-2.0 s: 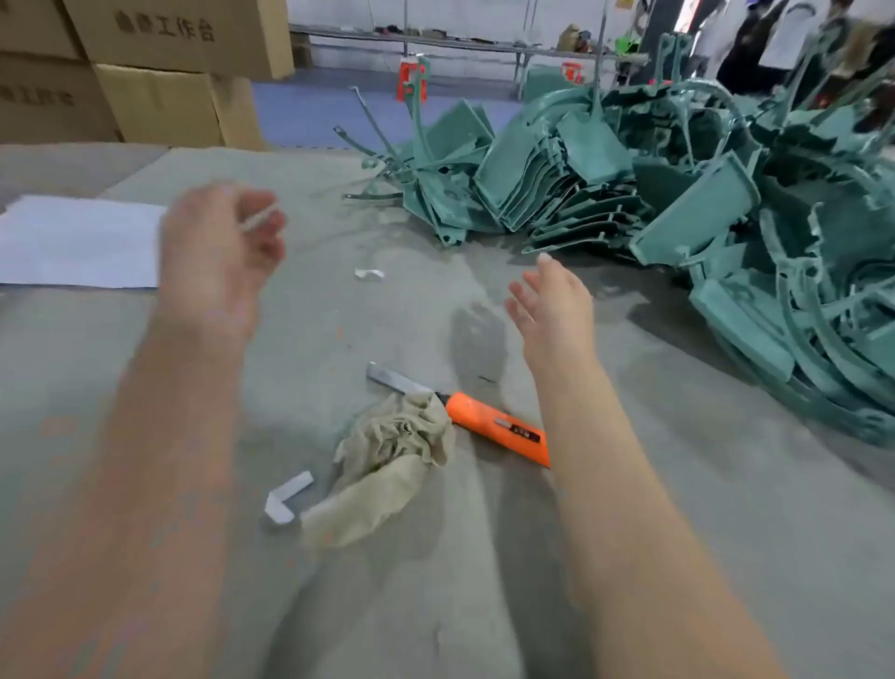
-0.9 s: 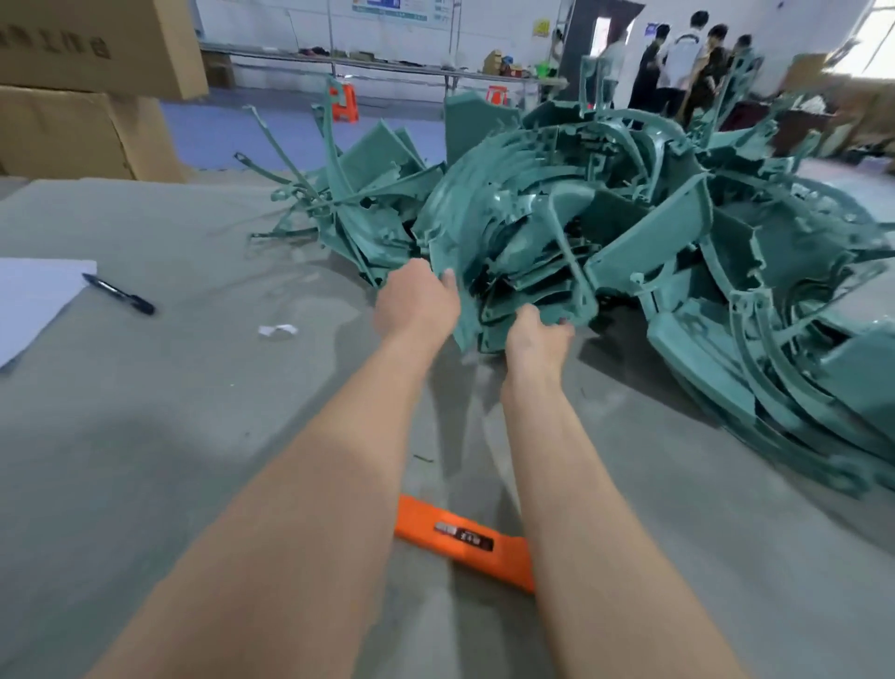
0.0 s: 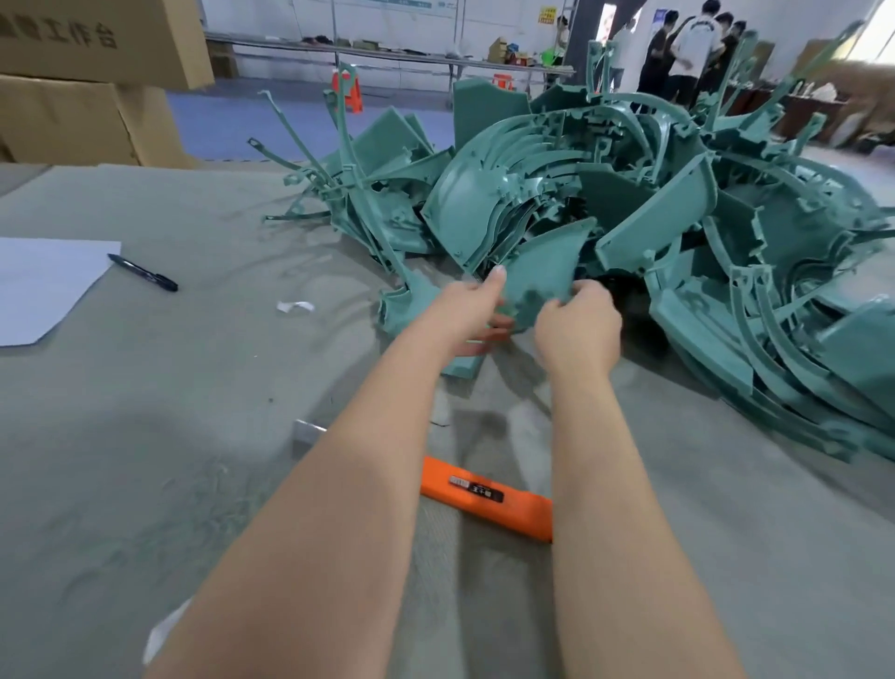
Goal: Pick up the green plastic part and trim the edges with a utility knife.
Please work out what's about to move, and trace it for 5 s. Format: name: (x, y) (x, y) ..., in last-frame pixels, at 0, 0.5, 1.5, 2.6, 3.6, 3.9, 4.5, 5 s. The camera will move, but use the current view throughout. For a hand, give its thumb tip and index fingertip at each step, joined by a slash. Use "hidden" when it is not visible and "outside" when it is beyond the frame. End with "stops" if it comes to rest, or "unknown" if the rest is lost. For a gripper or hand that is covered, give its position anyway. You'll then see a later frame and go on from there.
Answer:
green plastic part with curved arm: (543, 269) (302, 168) (193, 330) (262, 372) (292, 389) (208, 408) (216, 436) (210, 442)
orange utility knife: (445, 482) (445, 482) (445, 482) (445, 482) (408, 410) (433, 396) (466, 357) (475, 363)
beige cloth: (300, 596) (300, 596) (451, 383) (466, 613) stops
left hand: (503, 271)/(509, 310) (419, 179)/(399, 259) (191, 404)/(237, 392) (256, 400)/(258, 388) (214, 384)/(248, 371) (191, 415)/(190, 405) (150, 452)/(184, 441) (137, 455)/(174, 442)
right hand: (563, 294)/(571, 288) (361, 273)/(345, 261) (459, 326)/(465, 342) (289, 411)/(288, 416) (357, 381)/(377, 389) (389, 350)/(397, 373) (420, 338)/(456, 322) (483, 319)/(464, 362)

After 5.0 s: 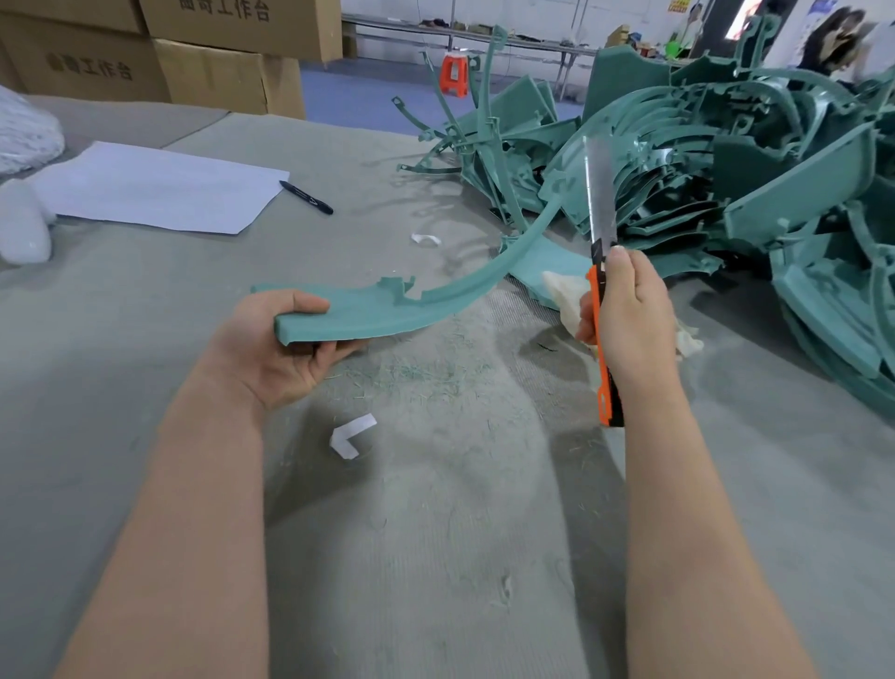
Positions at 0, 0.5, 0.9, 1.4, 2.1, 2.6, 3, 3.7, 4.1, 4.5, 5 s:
green plastic part with curved arm: (380, 311) (384, 316) (382, 314) (391, 295) (394, 268) (388, 260) (401, 254) (399, 246) (398, 243) (396, 242) (364, 254)
orange utility knife: (601, 287) (601, 286) (597, 287) (530, 297) (423, 330) (487, 309) (495, 304) (500, 302) (477, 306) (464, 313) (532, 294)
left hand: (331, 308)/(358, 304) (331, 315)/(357, 306) (339, 317)/(355, 300) (346, 309)/(370, 297) (355, 288)/(367, 278) (356, 282)/(373, 268) (363, 280)/(387, 262) (367, 271)/(384, 258) (370, 271)/(393, 252) (373, 274)/(393, 249) (381, 278)/(374, 264)
right hand: (621, 244)/(595, 282) (611, 232)/(603, 300) (604, 233)/(587, 299) (502, 265)/(515, 326) (400, 301)/(439, 355) (474, 253)/(490, 321) (482, 257)/(497, 318) (495, 248)/(501, 312) (466, 256)/(484, 321) (443, 268)/(460, 333) (523, 239)/(509, 289)

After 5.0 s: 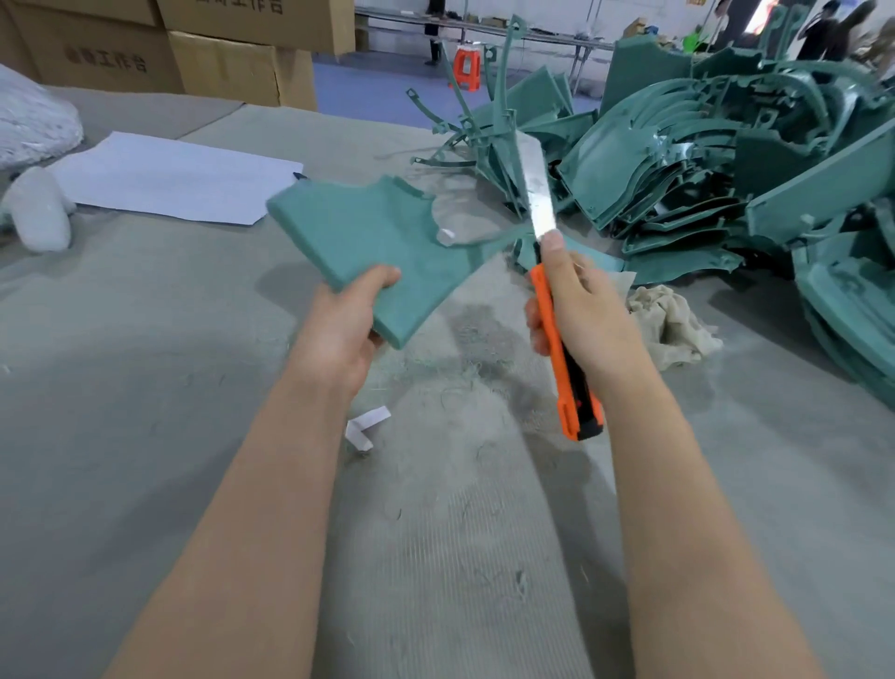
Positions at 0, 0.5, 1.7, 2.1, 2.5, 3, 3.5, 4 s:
green plastic part with curved arm: (380, 245) (423, 280) (452, 256) (422, 251) (422, 255) (429, 247) (424, 252) (419, 246)
orange utility knife: (550, 287) (540, 302) (452, 329) (498, 294) (491, 302) (444, 324) (483, 302) (511, 294)
left hand: (397, 269)/(390, 255) (417, 268)/(418, 263) (430, 284)/(433, 314) (408, 258)/(419, 233) (411, 263)/(422, 239) (412, 270)/(429, 255) (411, 263)/(424, 244) (405, 253)/(415, 242)
right hand: (543, 231)/(526, 282) (515, 255)/(521, 295) (433, 282)/(432, 344) (487, 250)/(494, 303) (465, 262)/(491, 315) (426, 295)/(452, 345) (457, 269)/(490, 318) (495, 241)/(493, 292)

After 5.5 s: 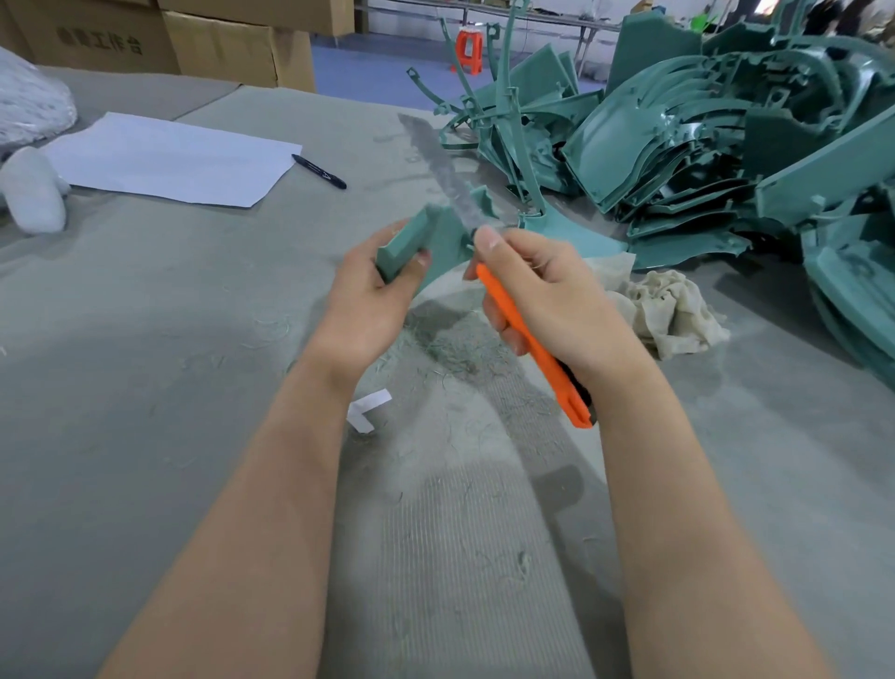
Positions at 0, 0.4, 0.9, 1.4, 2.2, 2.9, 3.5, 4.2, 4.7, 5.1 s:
green plastic part with curved arm: (434, 241) (436, 237) (442, 230) (486, 253) (392, 215) (392, 214) (414, 219) (366, 188) (413, 175) (478, 197)
orange utility knife: (496, 276) (491, 275) (438, 302) (559, 232) (582, 285) (581, 259) (569, 277) (554, 303) (527, 316) (505, 307)
left hand: (425, 250)/(442, 239) (424, 248)/(445, 236) (403, 261)/(419, 262) (450, 276)/(486, 207) (383, 219)/(380, 211) (380, 217)/(370, 207) (408, 221)/(408, 203) (344, 201)/(330, 192) (383, 200)/(392, 183) (440, 217)/(467, 201)
right hand: (477, 233)/(476, 289) (458, 249)/(488, 295) (414, 275)/(426, 322) (501, 217)/(514, 251) (528, 243)/(564, 278) (551, 208)/(547, 245) (523, 254)/(531, 273) (533, 305)/(533, 293) (508, 289)/(506, 313) (492, 287)/(480, 306)

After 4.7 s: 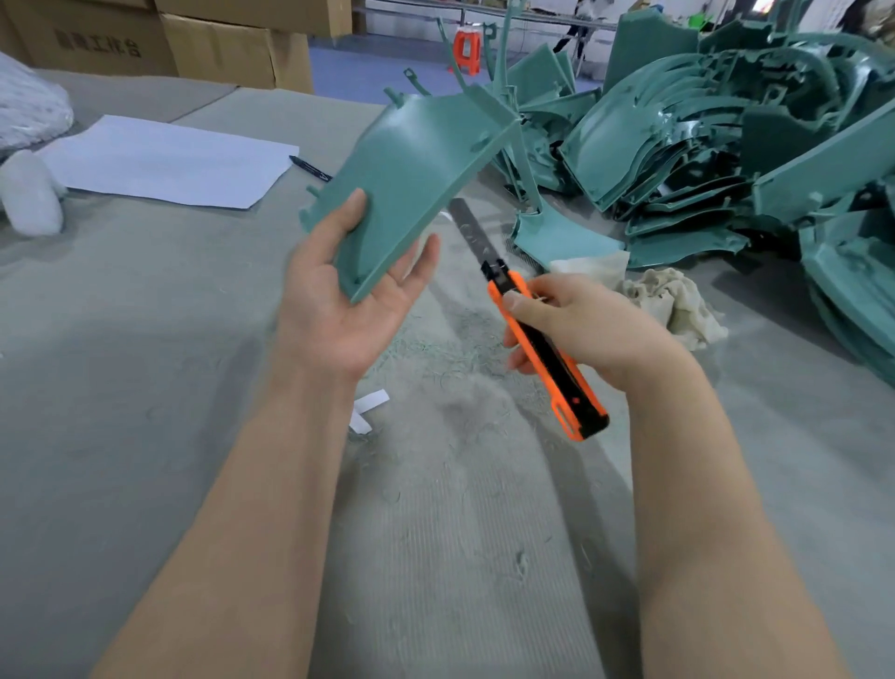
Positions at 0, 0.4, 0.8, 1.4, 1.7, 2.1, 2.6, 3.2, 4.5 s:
green plastic part with curved arm: (408, 175) (474, 197) (322, 188) (387, 203) (384, 203) (374, 193) (364, 176) (373, 187) (365, 178)
orange utility knife: (524, 315) (502, 307) (537, 328) (550, 246) (549, 249) (532, 256) (437, 291) (533, 258) (505, 268)
left hand: (379, 200)/(388, 184) (435, 217)/(463, 201) (308, 203)/(304, 186) (366, 212)/(365, 201) (367, 210)/(365, 197) (357, 204)/(349, 187) (349, 196)/(355, 187) (351, 199)/(345, 185) (350, 195)/(361, 179)
right hand: (505, 289)/(503, 313) (489, 287)/(477, 306) (520, 308)/(516, 330) (540, 199)/(548, 274) (524, 212)/(550, 282) (511, 223)/(534, 289) (408, 276)/(461, 324) (514, 223)/(537, 291) (482, 239)/(522, 304)

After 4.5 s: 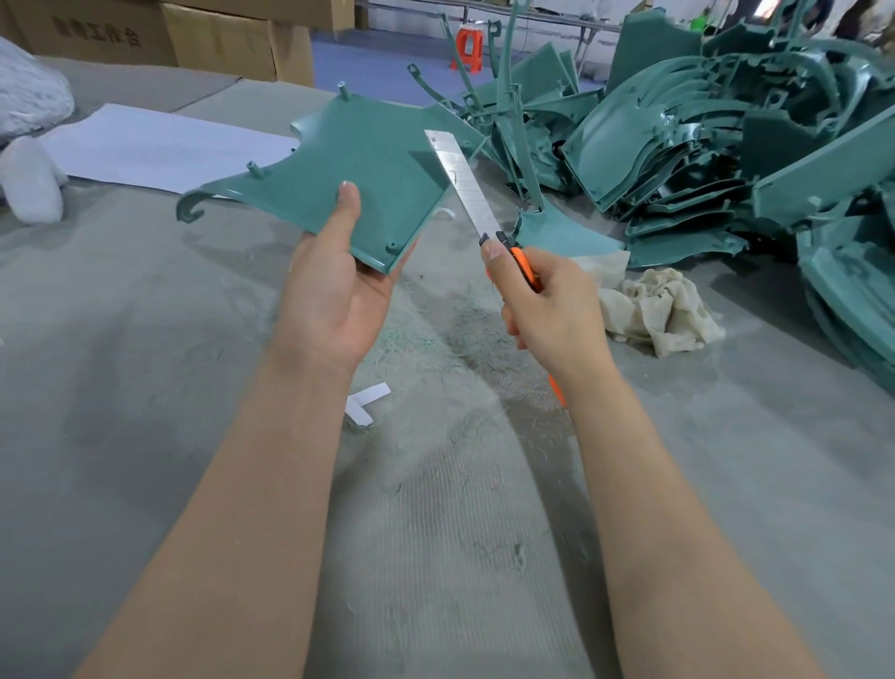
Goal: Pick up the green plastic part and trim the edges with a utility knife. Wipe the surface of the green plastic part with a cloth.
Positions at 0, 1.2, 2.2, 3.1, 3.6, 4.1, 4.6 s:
green plastic part with curved arm: (371, 171) (392, 160) (419, 201) (456, 221) (449, 228) (473, 208) (404, 214)
orange utility knife: (509, 263) (515, 349) (511, 360) stops
beige cloth: (654, 307) (654, 307) (521, 182) (555, 262) (548, 268) (533, 271) (480, 190)
left hand: (356, 187)/(367, 172) (371, 182)/(374, 165) (394, 191)/(441, 183) (411, 185)/(453, 194) (417, 202)/(369, 167) (437, 261)/(445, 182) (389, 181)/(451, 176)
right hand: (486, 234)/(524, 300) (474, 336)/(519, 350) (462, 229)/(468, 174) (539, 208)/(517, 222) (524, 231)/(522, 234) (575, 183)/(557, 172) (447, 249)/(434, 201)

